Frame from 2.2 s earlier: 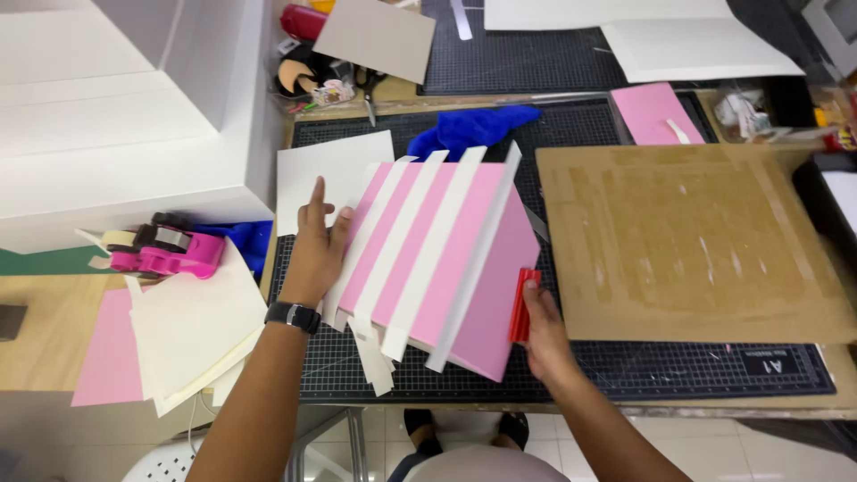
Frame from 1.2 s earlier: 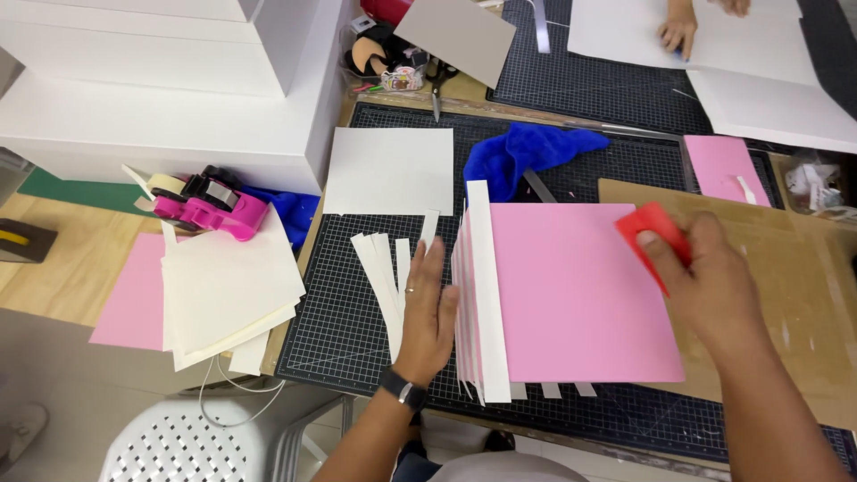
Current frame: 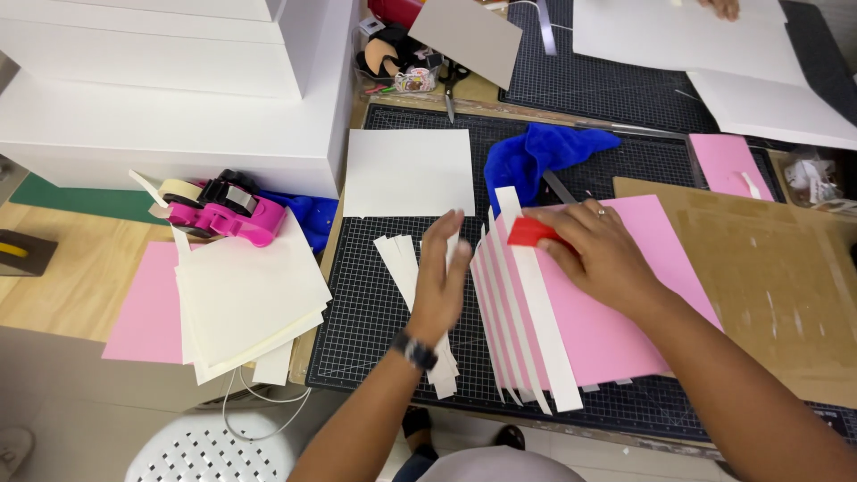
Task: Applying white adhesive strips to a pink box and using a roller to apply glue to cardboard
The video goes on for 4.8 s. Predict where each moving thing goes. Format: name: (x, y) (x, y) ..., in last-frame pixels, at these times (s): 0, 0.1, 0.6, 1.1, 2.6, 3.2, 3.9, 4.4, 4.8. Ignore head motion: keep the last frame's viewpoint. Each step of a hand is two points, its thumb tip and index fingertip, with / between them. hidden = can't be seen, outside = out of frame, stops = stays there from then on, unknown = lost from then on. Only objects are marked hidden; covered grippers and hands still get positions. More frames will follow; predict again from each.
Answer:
pink box with white stripes: (589, 295) (589, 295) (595, 296) (596, 300) (601, 295) (598, 296) (613, 301) (619, 302) (610, 297)
red plastic squeegee: (538, 236) (531, 216) (545, 209) (547, 218) (549, 320) (602, 300) (614, 282) stops
left hand: (463, 247)/(461, 212) (456, 217)/(458, 200) (477, 187)/(488, 175) (472, 190)/(478, 176) (477, 188)/(482, 172) (480, 187)/(478, 167) (520, 329)/(463, 288) (577, 322)/(478, 269) (537, 300)/(469, 266)
right hand: (538, 245)/(528, 213) (531, 228)/(527, 197) (549, 218)/(543, 191) (552, 225)/(549, 208) (563, 330)/(543, 292) (599, 320)/(586, 264) (589, 304)/(624, 246) (589, 307)/(624, 246) (587, 311)/(621, 250)

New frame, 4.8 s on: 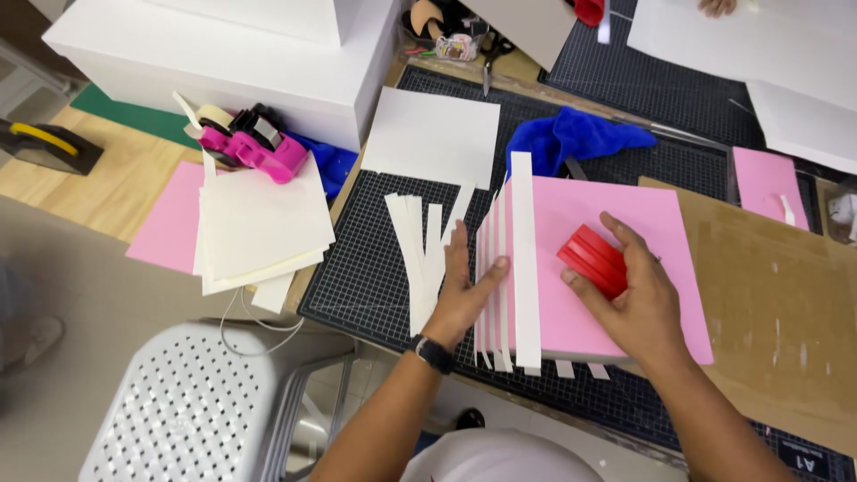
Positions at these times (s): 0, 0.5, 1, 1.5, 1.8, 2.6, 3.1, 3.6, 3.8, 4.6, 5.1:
pink box with white stripes: (587, 270) (586, 265) (587, 264) (580, 266) (577, 264) (577, 265) (578, 263) (574, 265) (561, 258) (552, 260) (554, 270)
red plastic squeegee: (595, 260) (592, 259) (595, 262) (592, 263) (593, 261) (595, 264) (595, 266) (597, 264) (604, 251) (539, 231) (522, 175)
left hand: (512, 258)/(459, 223) (519, 225)/(461, 196) (508, 224)/(457, 192) (491, 199)/(453, 182) (509, 199)/(457, 168) (505, 187)/(454, 161) (497, 166)/(455, 150) (510, 163)/(460, 136) (480, 182)/(454, 150) (536, 379)/(547, 328) (544, 382)/(550, 328)
right hand: (563, 283)/(608, 228) (563, 279)/(606, 227) (570, 279)/(606, 220) (568, 280)/(603, 221) (569, 277)/(604, 219) (570, 279)/(607, 222) (569, 282)/(605, 224) (572, 281)/(609, 223) (581, 267)/(610, 211) (541, 247)/(529, 205) (516, 185)/(513, 146)

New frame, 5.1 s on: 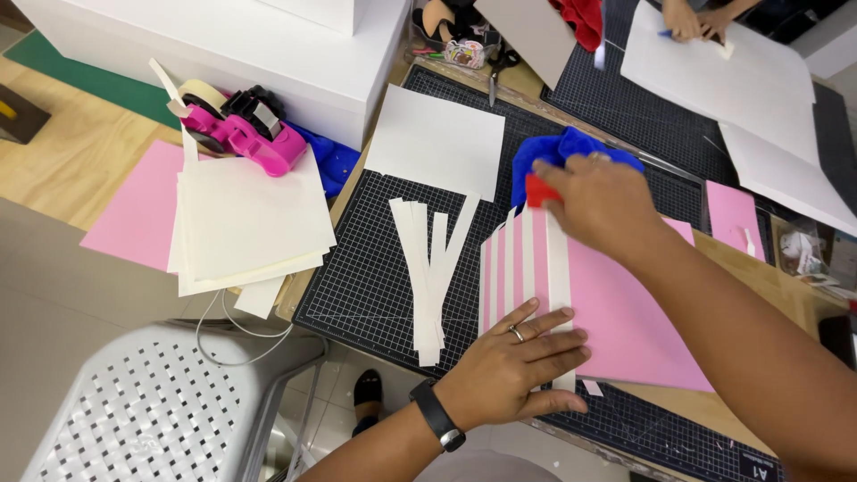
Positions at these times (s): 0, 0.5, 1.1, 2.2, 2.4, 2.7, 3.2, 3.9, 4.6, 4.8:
pink box with white stripes: (595, 295) (589, 301) (584, 312) (583, 302) stops
red plastic squeegee: (546, 191) (545, 204) (542, 245) (539, 322) (538, 311) (539, 330) (542, 337) (545, 259) (544, 185) (542, 242)
left hand: (583, 407)/(589, 352) (584, 407)/(586, 353) (621, 465)/(598, 385) outside/(631, 408) outside/(632, 403) outside/(629, 403) outside/(629, 403) outside/(626, 400) (654, 481)/(621, 392) outside/(621, 392)
right hand: (540, 201)/(538, 161) (536, 219)/(541, 184) (531, 254)/(543, 234) (537, 334)/(526, 299) (537, 327)/(534, 301) (540, 341)/(534, 314) (547, 346)/(543, 323) (539, 268)/(536, 236) (542, 191)/(552, 183) (539, 256)/(554, 246)

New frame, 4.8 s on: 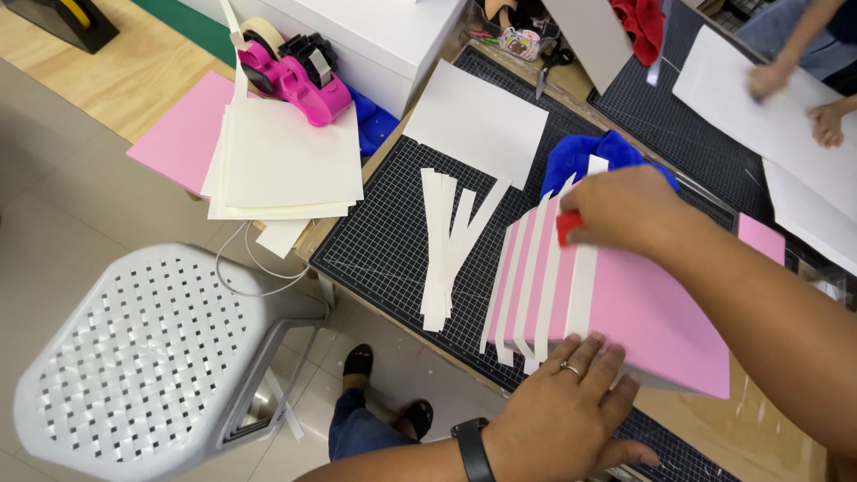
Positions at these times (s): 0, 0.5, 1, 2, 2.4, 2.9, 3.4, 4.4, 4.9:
pink box with white stripes: (605, 284) (608, 287) (608, 287) (614, 284) (622, 285) (623, 282) (633, 291) (644, 287) (634, 289)
red plastic squeegee: (570, 226) (563, 257) (558, 270) (594, 151) (610, 154) (616, 168) (623, 194) (642, 234) (603, 313)
left hand: (653, 459)/(629, 375) (657, 461)/(632, 375) (656, 468)/(634, 379) (657, 457)/(633, 378) (649, 432)/(630, 352) (646, 430)/(630, 352) (646, 427)/(627, 354) (589, 288)/(590, 242) (598, 232)/(608, 220)
right hand: (565, 238)/(581, 232) (560, 267)/(573, 258) (552, 275)/(567, 267) (584, 155)/(594, 133) (610, 161)/(609, 144) (612, 174)/(605, 146) (619, 201)/(617, 165) (629, 241)/(655, 208) (604, 324)/(605, 292)

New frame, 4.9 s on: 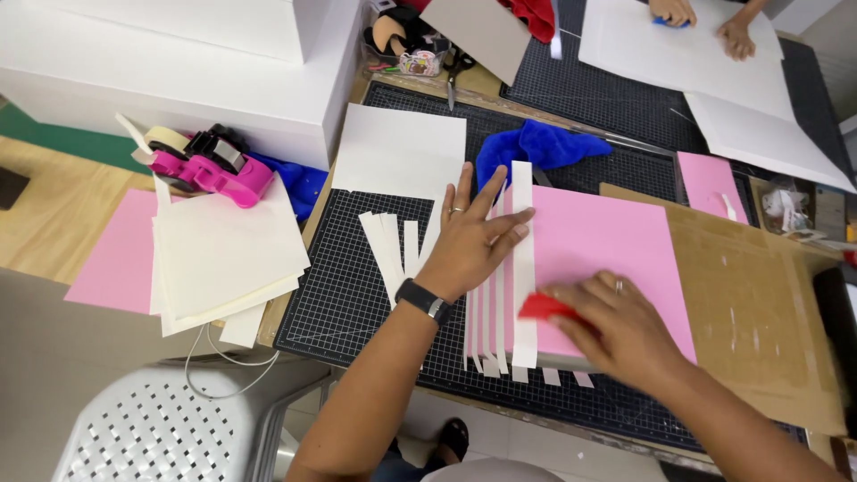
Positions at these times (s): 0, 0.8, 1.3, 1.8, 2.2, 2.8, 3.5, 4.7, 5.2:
pink box with white stripes: (576, 276) (585, 284) (575, 281) (569, 288) (559, 299) (573, 322) (568, 332) stops
red plastic squeegee: (552, 311) (543, 351) (549, 202) (602, 252) (720, 373) (703, 378) (657, 335) (645, 303) (741, 290)
left hand: (526, 232)/(534, 215) (526, 204)/(524, 204) (514, 165)/(522, 183) (496, 224)/(525, 173) (460, 331)/(476, 301) (538, 383)/(499, 386) (533, 353)/(536, 331) (548, 330)/(551, 317) (541, 316)/(545, 302)
right hand: (556, 320)/(546, 290) (568, 352)/(550, 335) (551, 212)/(550, 182) (591, 261)/(605, 226) (709, 377)/(751, 349) (686, 381)/(739, 359) (639, 340)/(692, 311) (625, 307)/(679, 288) (720, 287)/(783, 280)

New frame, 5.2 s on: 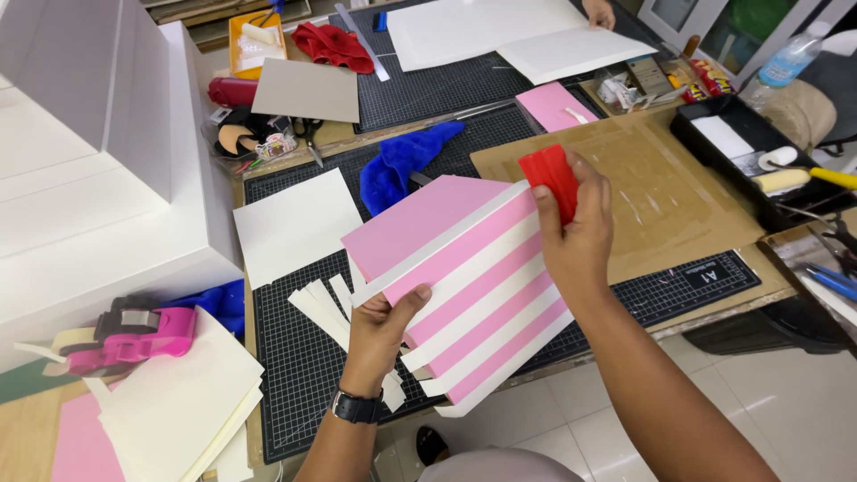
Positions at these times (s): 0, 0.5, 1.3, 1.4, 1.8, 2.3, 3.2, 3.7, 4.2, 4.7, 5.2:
red plastic squeegee: (550, 182) (533, 182) (551, 171) (546, 169) (544, 170) (517, 176) (455, 233) (463, 231) (426, 269) (432, 278) (422, 292)
left hand: (426, 292)/(429, 279) (425, 290)/(426, 277) (420, 280)/(421, 273) (420, 281)/(421, 272) (420, 281)/(421, 273) (419, 283)/(420, 275) (423, 279)/(426, 271) (429, 284)/(431, 267) (439, 295)/(442, 278) (449, 310)/(455, 295) (451, 310)/(457, 305)
right hand: (537, 189)/(569, 158) (525, 192)/(546, 157) (544, 179)/(572, 152) (537, 177)/(566, 148) (533, 175)/(561, 145) (506, 185)/(529, 154) (447, 244)/(459, 210) (455, 243)/(468, 203) (422, 283)/(426, 244) (429, 290)/(431, 251) (426, 304)/(423, 272)

